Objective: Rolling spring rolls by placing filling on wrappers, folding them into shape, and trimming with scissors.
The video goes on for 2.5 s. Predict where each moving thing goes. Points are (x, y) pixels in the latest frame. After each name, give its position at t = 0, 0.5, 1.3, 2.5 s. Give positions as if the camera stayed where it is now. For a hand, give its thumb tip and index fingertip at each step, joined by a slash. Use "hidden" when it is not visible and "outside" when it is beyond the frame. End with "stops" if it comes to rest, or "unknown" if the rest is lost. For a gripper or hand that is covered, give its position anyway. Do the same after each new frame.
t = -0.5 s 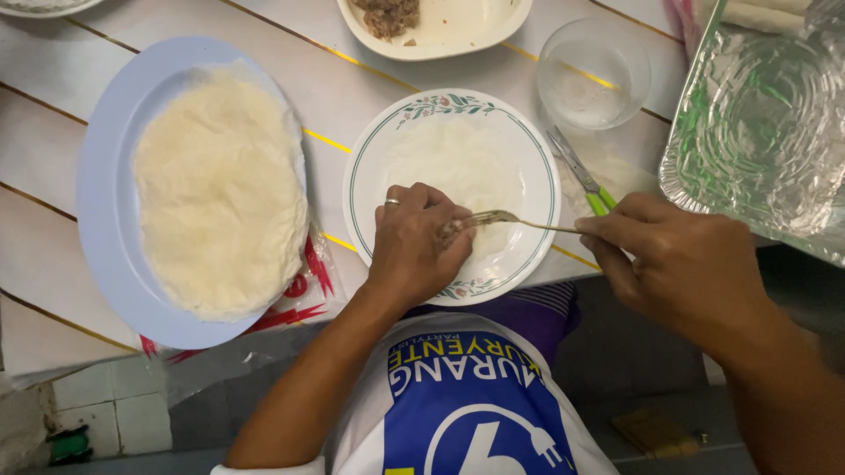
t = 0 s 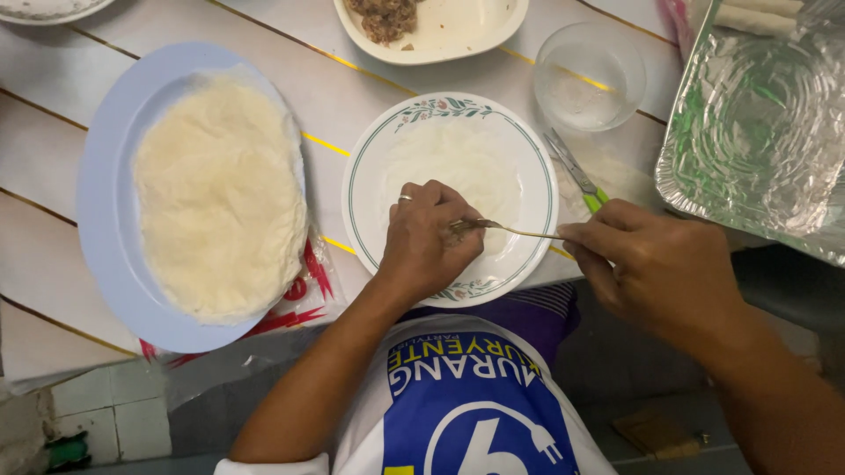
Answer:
metal fork: (519, 232) (523, 226) (545, 16) outside
left hand: (477, 235)/(482, 225) (472, 232)/(468, 226) (453, 227)/(455, 225) (454, 222)/(445, 216)
right hand: (572, 245)/(563, 231) (585, 241)/(574, 230) (585, 34)/(576, 23) outside/(490, 6)

